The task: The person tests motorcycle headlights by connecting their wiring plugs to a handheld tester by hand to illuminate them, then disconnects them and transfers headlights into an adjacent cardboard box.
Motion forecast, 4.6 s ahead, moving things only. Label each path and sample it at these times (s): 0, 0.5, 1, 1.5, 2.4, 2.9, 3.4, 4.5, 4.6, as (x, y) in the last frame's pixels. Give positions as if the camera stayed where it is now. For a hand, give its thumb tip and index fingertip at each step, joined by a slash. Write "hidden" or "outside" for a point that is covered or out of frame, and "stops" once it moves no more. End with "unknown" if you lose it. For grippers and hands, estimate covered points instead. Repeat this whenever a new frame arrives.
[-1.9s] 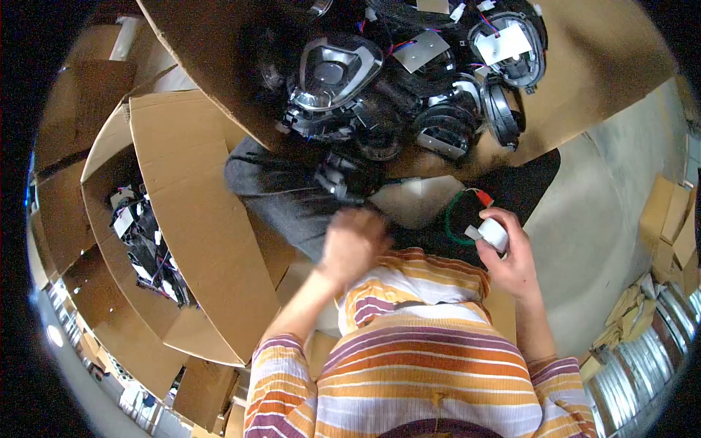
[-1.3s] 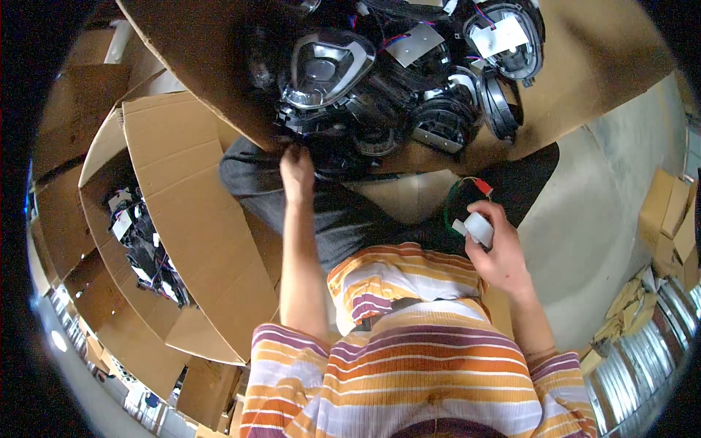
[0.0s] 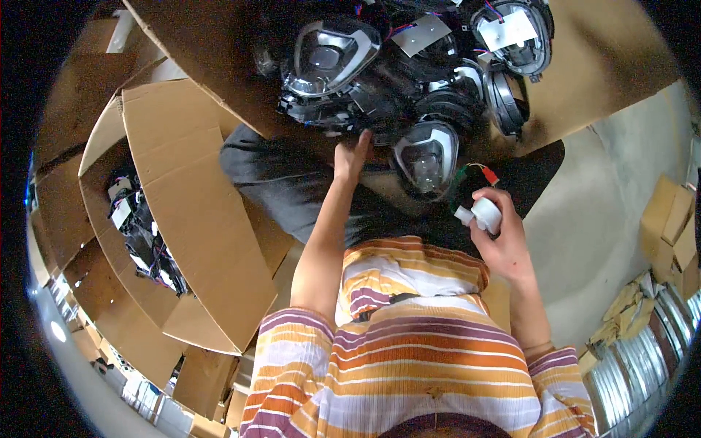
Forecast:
white handheld tester with wire lead: (486, 215) (509, 226) (505, 225) (517, 207) (485, 210) (540, 223) (531, 232) (519, 234) (519, 236)
black motorcycle headlight: (425, 159) (426, 160) (433, 164) (436, 160) (429, 149) (337, 137) (345, 134) (472, 132) (475, 134)
black motorcycle headlight: (449, 109) (449, 109) (449, 109) (449, 109) (449, 109) (449, 109) (449, 109) (454, 94) (456, 97)
left hand: (367, 133)/(364, 143) (363, 136)/(357, 138) (421, 152)/(430, 154) (443, 207)/(444, 212) (438, 230)/(435, 228) (416, 182)/(427, 171) (434, 150)/(434, 148) (452, 158)/(455, 143) (459, 160)/(465, 143)
right hand: (474, 225)/(479, 195) (493, 236)/(502, 208) (494, 236)/(501, 211) (496, 229)/(500, 193) (476, 221)/(481, 200) (526, 231)/(539, 205) (522, 239)/(533, 215) (504, 241)/(514, 216) (506, 243)/(516, 217)

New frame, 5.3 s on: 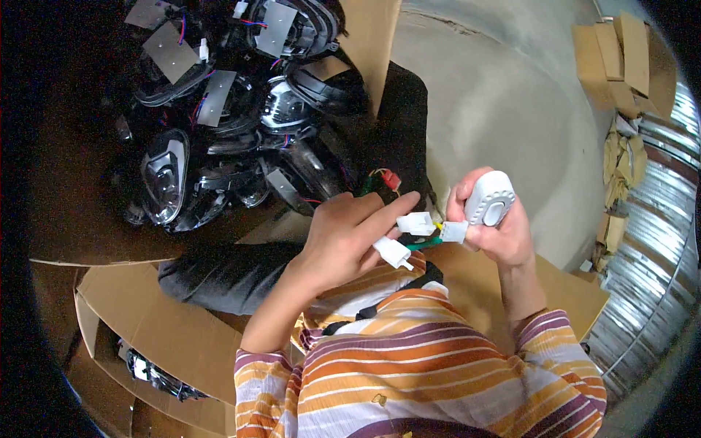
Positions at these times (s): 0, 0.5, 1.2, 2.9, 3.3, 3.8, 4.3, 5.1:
white handheld tester with wire lead: (490, 198) (490, 205) (502, 186) (431, 205) (431, 209) (420, 218) (410, 225) (435, 204)
black motorcycle headlight: (290, 186) (285, 193) (291, 188) (294, 162) (291, 164) (292, 166) (290, 159) (198, 200)
black motorcycle headlight: (325, 162) (311, 166) (310, 166) (322, 142) (320, 144) (319, 145) (322, 143) (220, 171)
black motorcycle headlight: (329, 85) (329, 85) (329, 85) (329, 85) (329, 85) (329, 85) (331, 84) (289, 150)
left hand: (391, 236)/(411, 196) (395, 237)/(424, 195) (426, 212)/(436, 188) (261, 57)/(266, 60) (269, 61)/(273, 61) (257, 51)/(270, 56) (256, 52)/(262, 64) (300, 213)/(285, 173)
right hand: (469, 235)/(462, 193) (468, 225)/(470, 190) (500, 197)/(496, 169) (420, 219)/(420, 191) (418, 223)/(416, 196) (412, 233)/(406, 204) (404, 242)/(396, 217) (419, 222)/(420, 190)

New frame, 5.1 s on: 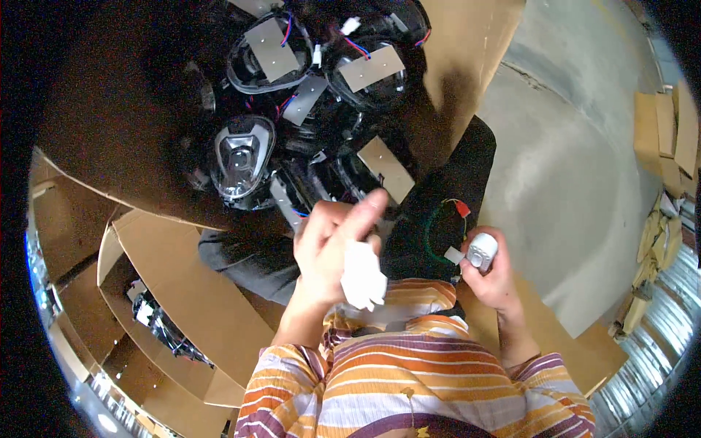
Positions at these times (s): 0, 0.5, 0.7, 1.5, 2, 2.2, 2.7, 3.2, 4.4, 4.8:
white handheld tester with wire lead: (481, 251) (525, 266) (528, 262) (546, 255) (541, 249) (533, 249) (509, 252) (504, 245) (492, 276) (489, 277)
black motorcycle headlight: (291, 195) (337, 214) (345, 214) (336, 224) (317, 214) (349, 187) (336, 174) (327, 180) (352, 221) hidden
black motorcycle headlight: (326, 181) (372, 205) (374, 204) (365, 215) (371, 182) (374, 165) (359, 162) hidden hidden (363, 208)
black motorcycle headlight: (372, 173) (398, 188) (400, 185) (403, 189) (414, 179) (407, 144) (388, 148) (399, 168) (397, 196) (395, 188)
black motorcycle headlight: (370, 71) (370, 71) (370, 71) (370, 71) (370, 71) (370, 71) (370, 71) (368, 93) (365, 166) (360, 150)
left hand: (375, 231)/(378, 198) (436, 280)/(459, 239) (437, 279)/(462, 241) (477, 273)/(499, 251) (404, 161)/(418, 134) (342, 62)/(358, 60) (344, 48)/(348, 53) (390, 135)/(389, 110) (403, 286)/(418, 263) (394, 284)/(422, 256)
right hand: (463, 263)/(472, 235) (500, 289)/(506, 252) (503, 285)/(512, 248) (544, 263)/(545, 236) (558, 254)/(537, 232) (546, 251)/(526, 231) (517, 258)/(499, 236) (508, 246)/(497, 232) (467, 299)/(476, 258) (464, 299)/(468, 261)

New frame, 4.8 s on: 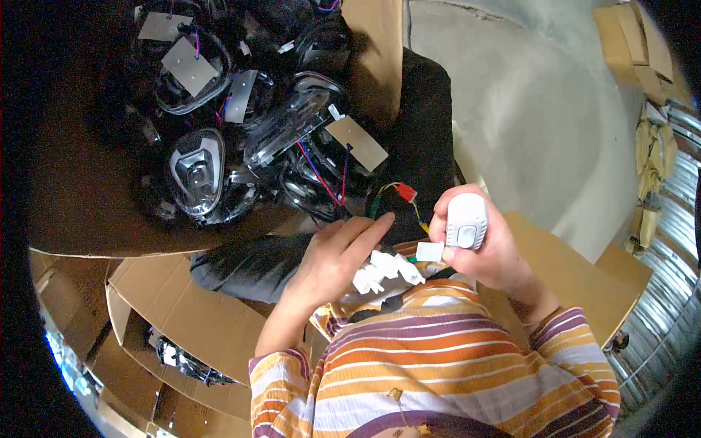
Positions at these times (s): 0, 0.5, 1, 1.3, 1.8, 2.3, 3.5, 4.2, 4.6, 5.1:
white handheld tester with wire lead: (467, 221) (471, 228) (469, 234) (465, 232) (479, 223) (465, 230) (457, 235) (539, 217) (456, 224) (442, 228)
black motorcycle headlight: hidden hidden hidden hidden (295, 205) (308, 209) (303, 222) (203, 247) hidden hidden
black motorcycle headlight: (310, 184) (310, 185) (311, 188) (303, 191) hidden hidden hidden (266, 298) hidden hidden
black motorcycle headlight: (348, 153) (348, 152) (350, 152) (345, 154) (341, 160) (354, 165) (337, 170) (291, 250) hidden hidden
black motorcycle headlight: (290, 126) (290, 126) (292, 129) (284, 128) (295, 138) (306, 146) (288, 165) (330, 261) (186, 335) (156, 348)
left hand: (369, 254)/(387, 216) (366, 230)/(366, 206) (367, 224)/(365, 202) (371, 245)/(382, 216) (387, 259)/(404, 228) (401, 273)/(417, 250) (404, 280)/(417, 258) (246, 375)/(248, 330) unknown
right hand: (444, 253)/(436, 209) (447, 261)/(444, 212) (442, 264)/(445, 219) (445, 256)/(447, 222) (466, 244)/(467, 208) (465, 234)/(455, 217) (450, 252)/(442, 226) (530, 232)/(520, 202) (448, 240)/(444, 214) (442, 240)/(436, 218)

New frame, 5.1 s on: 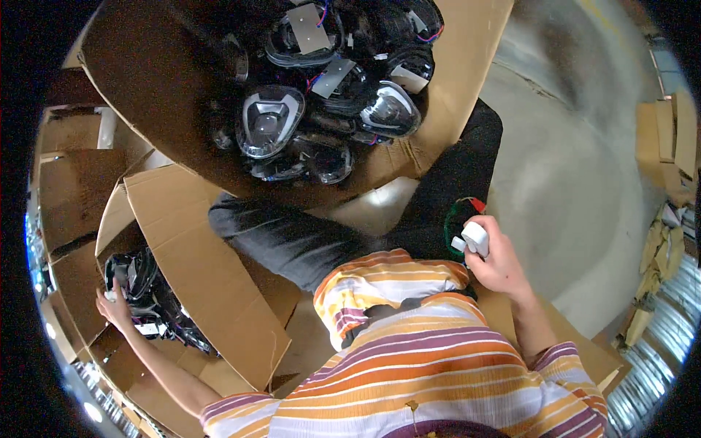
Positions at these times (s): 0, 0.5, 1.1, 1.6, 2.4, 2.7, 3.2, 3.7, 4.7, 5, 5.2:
white handheld tester with wire lead: (475, 238) (469, 235) (466, 218) (451, 223) (459, 216) (462, 215) (513, 214) (511, 216) (475, 235) (486, 227) (477, 225)
black motorcycle headlight: hidden hidden hidden hidden (384, 149) (395, 152) (403, 147) (408, 151) (380, 180) (369, 154) (374, 135)
left hand: (112, 280)/(96, 289) (373, 164)/(365, 146) (384, 156)/(379, 146) (367, 161)/(367, 158) (372, 163)/(376, 157) (411, 192)/(419, 187) (441, 207)/(446, 200) (443, 214)/(450, 210) (429, 259)/(431, 252) (337, 152)/(345, 143) (322, 95)/(334, 93)
right hand: (472, 249)/(473, 227) (461, 249)/(467, 225) (455, 223)/(461, 208) (439, 233)/(443, 212) (455, 233)/(456, 203) (462, 235)/(465, 204) (495, 230)/(500, 200) (492, 231)/(497, 199) (468, 242)/(468, 229) (473, 239)/(478, 215) (466, 238)/(471, 213)

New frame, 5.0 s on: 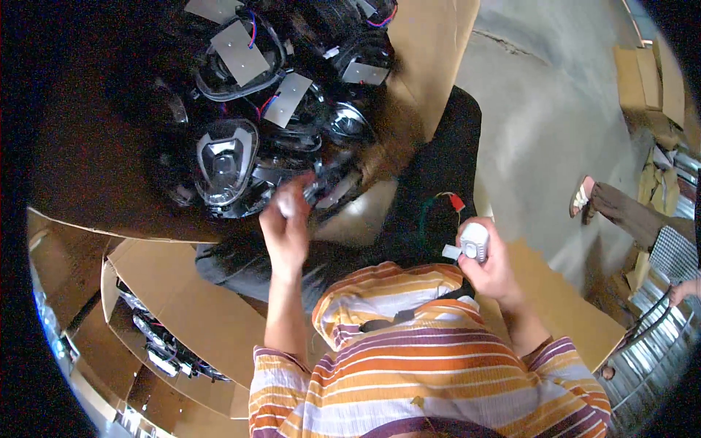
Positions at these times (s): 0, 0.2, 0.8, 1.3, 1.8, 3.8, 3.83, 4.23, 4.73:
white handheld tester with wire lead: (473, 242) (464, 240) (442, 245) (444, 243) (430, 256) (467, 243) (467, 244) (466, 255) (441, 295)
black motorcycle headlight: (334, 186) (337, 155) (304, 153) (328, 148) (329, 156) (383, 154) (381, 155) (389, 194) (386, 214)
black motorcycle headlight: (294, 105) (294, 105) hidden hidden hidden (346, 185) (350, 188) (351, 209) (347, 231)
left hand: (298, 194)/(305, 180) (269, 125)/(282, 117) (274, 99)/(279, 93) (282, 152)/(278, 141) (278, 172)/(277, 160) (357, 204)/(363, 184) (367, 214)/(373, 193) (402, 299)/(409, 287) (390, 332)/(398, 329)
right hand: (461, 256)/(464, 230) (453, 255)/(457, 228) (439, 265)/(441, 233) (440, 265)/(444, 232) (430, 272)/(431, 242) (453, 261)/(456, 235) (452, 262)/(455, 235) (452, 284)/(445, 253) (441, 316)/(423, 286)

